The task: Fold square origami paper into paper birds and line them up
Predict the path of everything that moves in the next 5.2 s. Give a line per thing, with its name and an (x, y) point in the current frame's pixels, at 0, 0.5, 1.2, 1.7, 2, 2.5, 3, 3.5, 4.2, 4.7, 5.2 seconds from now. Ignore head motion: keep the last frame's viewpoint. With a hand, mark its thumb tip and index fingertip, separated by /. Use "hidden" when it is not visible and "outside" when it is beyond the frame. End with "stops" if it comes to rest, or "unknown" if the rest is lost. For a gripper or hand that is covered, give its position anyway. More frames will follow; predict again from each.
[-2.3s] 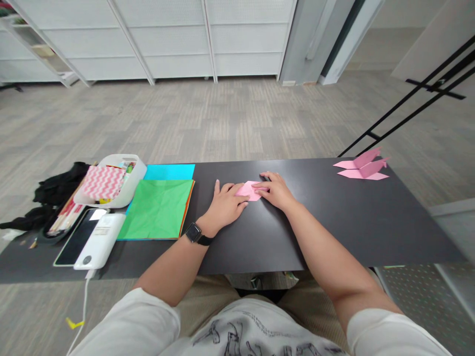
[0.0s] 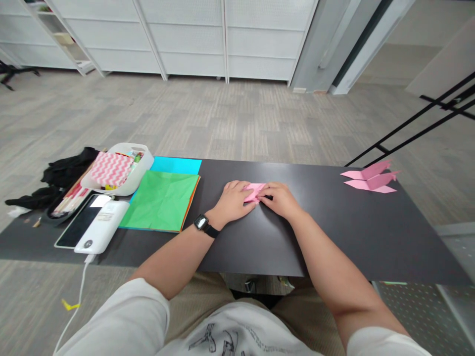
left hand: (257, 202)/(256, 192) (253, 198)/(253, 199) (250, 197)/(253, 197) (250, 198)/(252, 196) (250, 199)/(253, 196) (250, 200)/(255, 201) (251, 204)/(255, 205) (253, 208)/(257, 203) (255, 210)/(259, 203) (247, 208)/(246, 209) (251, 202)/(254, 195)
right hand: (259, 197)/(256, 199) (259, 198)/(257, 200) (258, 196)/(259, 198) (259, 196)/(260, 195) (260, 195)/(259, 192) (261, 195)/(259, 186) (258, 197)/(262, 179) (276, 186)/(278, 171) (260, 193)/(258, 184) stops

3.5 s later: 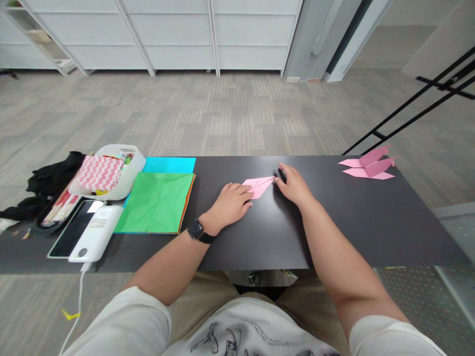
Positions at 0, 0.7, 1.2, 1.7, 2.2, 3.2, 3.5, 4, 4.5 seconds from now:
pink origami paper: (255, 187) (253, 188) (251, 188) (253, 191) (256, 195) (258, 196) (259, 198) (254, 195) (253, 194)
left hand: (251, 204)/(255, 199) (254, 206)/(258, 198) (246, 204)/(244, 205) (249, 198)/(252, 191) (252, 199)/(253, 197) (253, 199)/(252, 197) (253, 198)/(251, 196) (251, 196)/(251, 182) (251, 200)/(247, 197)
right hand: (274, 180)/(275, 164) (258, 188)/(255, 179) (258, 188)/(255, 179) (258, 191)/(255, 182) (261, 190)/(261, 187) (270, 181)/(262, 180) (264, 185)/(262, 180) (264, 192)/(258, 179) (268, 187)/(261, 182)

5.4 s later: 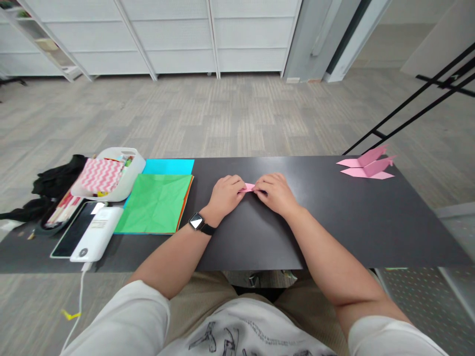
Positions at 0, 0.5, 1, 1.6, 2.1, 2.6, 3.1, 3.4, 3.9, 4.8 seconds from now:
left hand: (243, 189)/(243, 192) (243, 190)/(244, 193) (240, 194)/(248, 193) (248, 201)/(250, 201) (245, 196)/(247, 198) (246, 198)/(243, 201) (246, 197)/(244, 201) (246, 197)/(243, 201) (246, 197)/(244, 200) (243, 197)/(252, 199)
right hand: (255, 190)/(253, 194) (256, 191)/(253, 193) (261, 192)/(253, 195) (256, 201)/(252, 201) (255, 196)/(253, 198) (255, 195)/(256, 199) (254, 195)/(255, 199) (253, 196)/(255, 199) (254, 196)/(255, 199) (257, 192)/(255, 186)

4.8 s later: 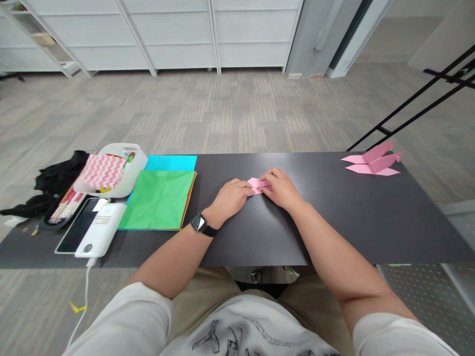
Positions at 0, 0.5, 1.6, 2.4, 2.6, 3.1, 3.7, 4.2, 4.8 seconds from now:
pink origami paper: (256, 186) (257, 186) (255, 186) (255, 182) (255, 182) (250, 174) (253, 185) stops
left hand: (247, 193)/(256, 195) (246, 195)/(254, 198) (249, 198)/(251, 201) (249, 201)/(251, 202) (248, 201)/(249, 203) (254, 201)/(255, 190) (246, 193)/(255, 185) (246, 192)/(250, 193) (251, 192)/(253, 193)
right hand: (261, 188)/(259, 183) (263, 189)/(267, 172) (260, 190)/(260, 175) (267, 177)/(266, 170) (268, 177)/(266, 169) (265, 178)/(261, 170) (261, 186)/(255, 185) (260, 187)/(252, 187) (258, 192)/(254, 191)

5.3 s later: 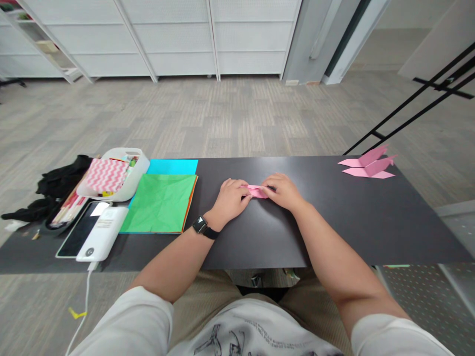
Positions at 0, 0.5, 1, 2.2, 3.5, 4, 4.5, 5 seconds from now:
left hand: (251, 195)/(251, 198) (252, 196)/(254, 197) (251, 195)/(251, 198) (248, 192)/(251, 195) (248, 197)/(257, 196) (252, 201)/(258, 196) (255, 205)/(260, 195) (249, 203)/(253, 201)
right hand: (260, 188)/(259, 193) (258, 196)/(255, 194) (260, 193)/(257, 195) (258, 191)/(260, 194) (262, 190)/(261, 185) (264, 189)/(267, 173) (264, 185)/(260, 176) (259, 187)/(255, 182)

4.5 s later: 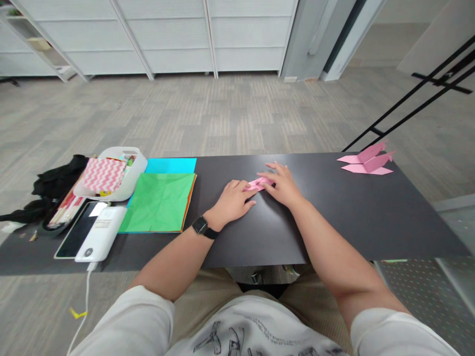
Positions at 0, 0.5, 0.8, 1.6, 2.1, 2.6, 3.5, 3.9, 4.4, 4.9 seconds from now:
left hand: (254, 202)/(259, 192) (248, 200)/(252, 198) (244, 202)/(245, 201) (248, 192)/(250, 192) (247, 189)/(249, 191) (247, 192)/(247, 193) (248, 188)/(249, 190) (248, 187)/(251, 188) (249, 187)/(251, 189) (244, 185)/(246, 188)
right hand: (263, 182)/(258, 174) (258, 185)/(253, 180) (257, 185)/(254, 180) (256, 190)/(253, 182) (258, 187)/(253, 187) (257, 192)/(254, 195) (258, 187)/(254, 191) (259, 186)/(255, 189) (258, 187)/(254, 189) (263, 184)/(263, 162)

